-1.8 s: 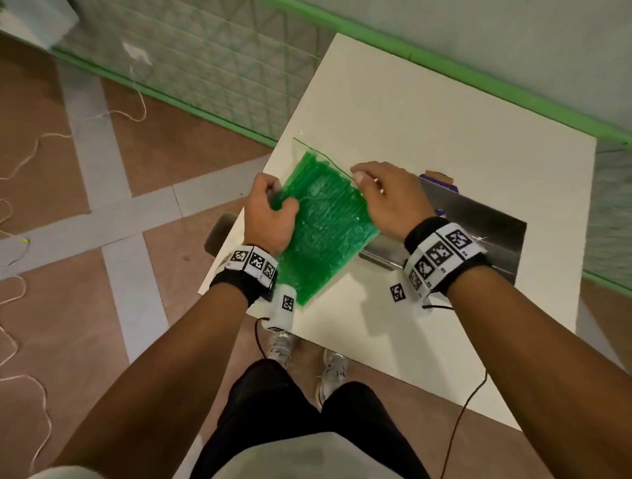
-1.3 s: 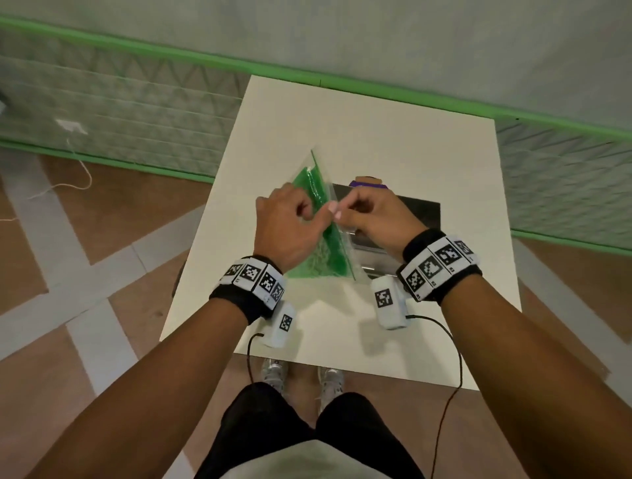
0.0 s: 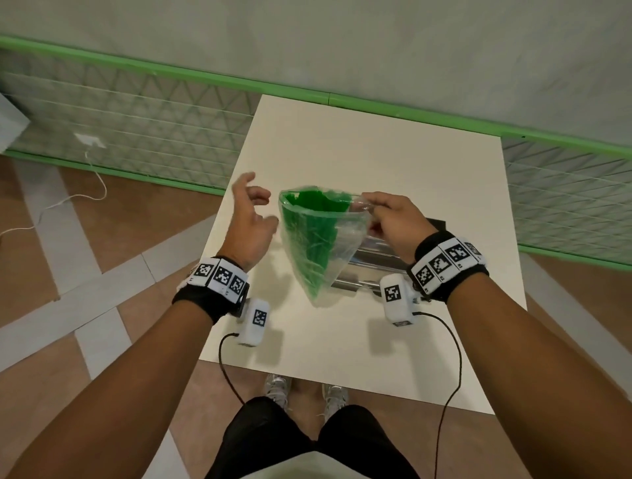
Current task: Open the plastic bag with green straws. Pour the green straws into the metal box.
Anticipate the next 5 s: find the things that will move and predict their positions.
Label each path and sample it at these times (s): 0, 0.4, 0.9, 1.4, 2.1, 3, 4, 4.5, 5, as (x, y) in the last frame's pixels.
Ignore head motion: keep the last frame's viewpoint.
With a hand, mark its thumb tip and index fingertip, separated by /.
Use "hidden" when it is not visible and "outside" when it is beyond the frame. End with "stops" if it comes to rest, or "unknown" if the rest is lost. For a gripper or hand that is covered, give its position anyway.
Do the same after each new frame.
clear plastic zip bag: (319, 235) (307, 214) (287, 209) (281, 213) (314, 210) (318, 227) (355, 219) (367, 227) (361, 229)
bunch of green straws: (312, 233) (306, 216) (288, 192) (290, 186) (350, 192) (346, 200) (369, 226) (377, 231) (371, 239)
left hand: (284, 229)/(272, 183) (294, 218)/(273, 193) (265, 197)/(265, 176) (254, 186)/(266, 176) (307, 210)/(313, 183) (342, 160)/(348, 153) (336, 221)/(343, 197) (368, 223)/(352, 186) (358, 204)/(353, 205)
right hand: (373, 215)/(352, 207) (361, 169)/(330, 172) (308, 215)/(292, 190) (288, 231)/(287, 203) (325, 236)/(324, 209) (328, 245)/(320, 222) (340, 232)/(327, 256) (405, 213)/(403, 218) (379, 223)/(371, 214)

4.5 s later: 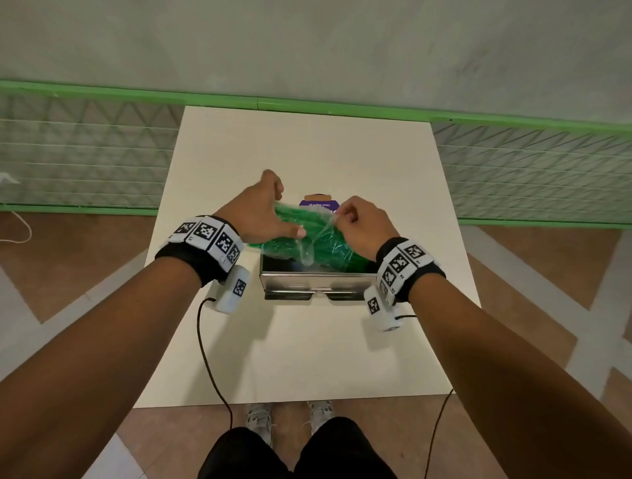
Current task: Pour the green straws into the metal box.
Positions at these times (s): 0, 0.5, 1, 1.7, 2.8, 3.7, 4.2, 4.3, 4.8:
clear plastic zip bag: (304, 235) (298, 238) (293, 232) (283, 245) (270, 232) (276, 238) (252, 228) (246, 227) (250, 223)
bunch of green straws: (314, 238) (310, 247) (309, 244) (305, 256) (300, 237) (299, 244) stops
left hand: (302, 232)/(281, 195) (287, 214)/(288, 214) (270, 223)/(277, 211) (271, 231)/(271, 225) (255, 200)/(261, 193) (251, 228)/(270, 208) (211, 206)/(236, 183) (207, 206)/(231, 183) (212, 200)/(236, 179)
right hand: (340, 215)/(339, 220) (315, 229)/(307, 221) (298, 233)/(308, 199) (274, 243)/(278, 214) (305, 264)/(305, 210) (295, 258)/(280, 239) (287, 257)/(268, 227) (290, 254)/(274, 228) (286, 253)/(270, 224)

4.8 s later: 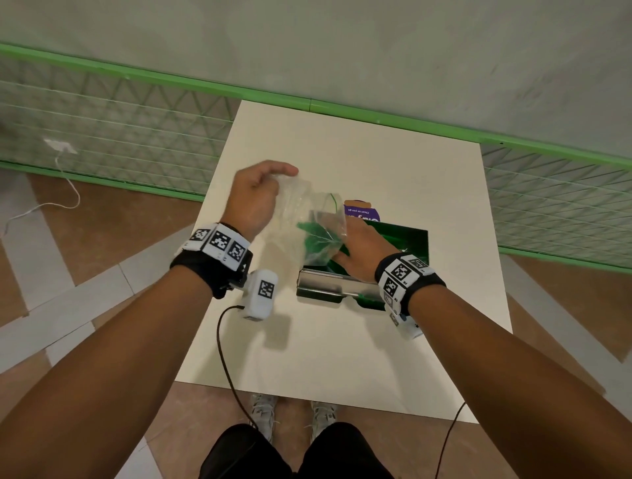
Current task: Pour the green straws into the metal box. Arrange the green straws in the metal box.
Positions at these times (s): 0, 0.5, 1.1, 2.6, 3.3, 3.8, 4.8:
clear plastic zip bag: (303, 219) (258, 208) (263, 249) (289, 202) stops
left hand: (269, 193)/(295, 176) (216, 178)/(242, 163) (256, 271)/(243, 244) (296, 200)/(298, 224) (314, 218)/(300, 239) (299, 197)/(290, 221) (304, 209)/(315, 224)
right hand: (328, 254)/(315, 223) (333, 252)/(320, 217) (331, 258)/(328, 211) (345, 263)/(340, 235) (353, 273)/(350, 229) (356, 252)/(351, 224) (362, 263)/(360, 241)

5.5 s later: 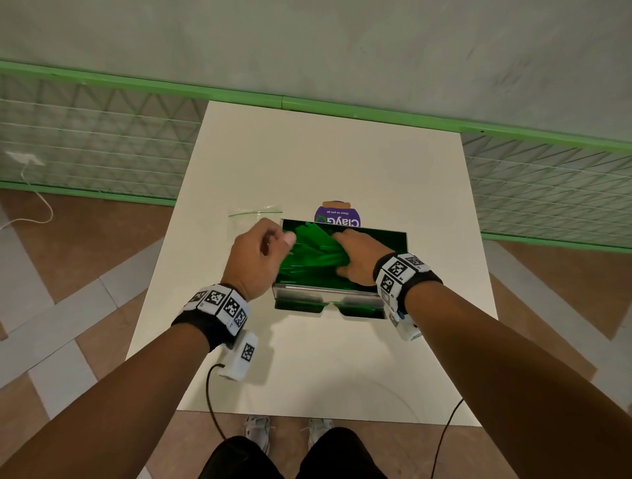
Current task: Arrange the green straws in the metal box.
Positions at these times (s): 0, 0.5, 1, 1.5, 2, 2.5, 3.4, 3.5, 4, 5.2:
bunch of green straws: (324, 255) (322, 255) (322, 253) (320, 256) (313, 248) (322, 257) (322, 261) (321, 261) (319, 251) (326, 258)
left hand: (291, 238)/(283, 244) (280, 223)/(283, 233) (281, 229)/(282, 227) (277, 226)/(283, 223) (269, 227)/(276, 219) (279, 222)/(287, 219) (282, 229)/(285, 225) (280, 229)/(281, 225) (273, 218)/(280, 225) (280, 217)/(278, 223)
right hand: (337, 272)/(330, 246) (336, 269)/(329, 244) (332, 263)/(323, 239) (328, 277)/(318, 239) (312, 271)/(312, 237) (340, 279)/(336, 258) (342, 288)/(336, 259) (338, 286)/(334, 267) (338, 275)/(336, 247) (326, 252)/(323, 226)

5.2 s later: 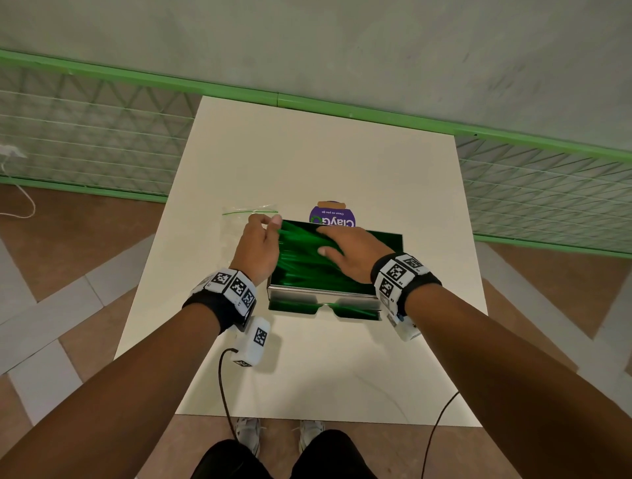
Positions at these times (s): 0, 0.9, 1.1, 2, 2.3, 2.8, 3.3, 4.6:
left hand: (275, 217)/(273, 223) (273, 233)/(276, 224) (275, 234)/(277, 225) (281, 260)/(282, 250) (278, 258)/(279, 255) (284, 249)/(287, 252) (289, 256)/(281, 253) (275, 246)/(279, 229)
right hand: (322, 253)/(319, 227) (341, 277)/(332, 245) (334, 268)/(334, 252) (332, 277)/(333, 241) (332, 274)/(330, 240) (348, 268)/(337, 236) (332, 287)/(328, 239) (348, 280)/(339, 256)

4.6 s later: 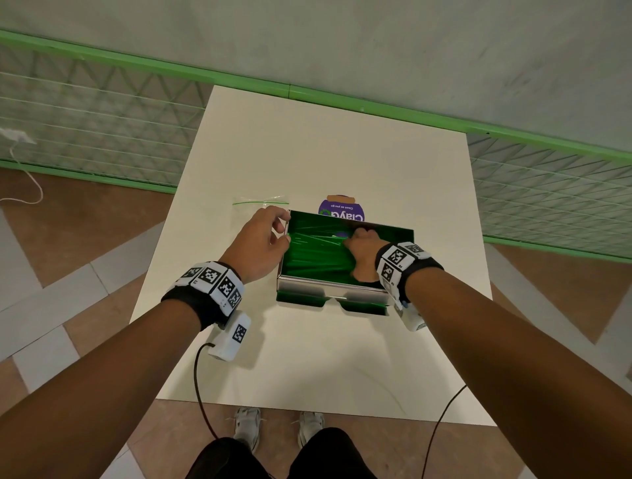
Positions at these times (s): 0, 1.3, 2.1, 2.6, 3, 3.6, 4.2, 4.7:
right hand: (357, 273)/(348, 249) (336, 245)/(325, 237) (336, 258)/(335, 236) (343, 264)/(338, 246) (339, 260)/(342, 235) (349, 264)/(335, 250) (333, 266)/(324, 255) (337, 266)/(320, 256)

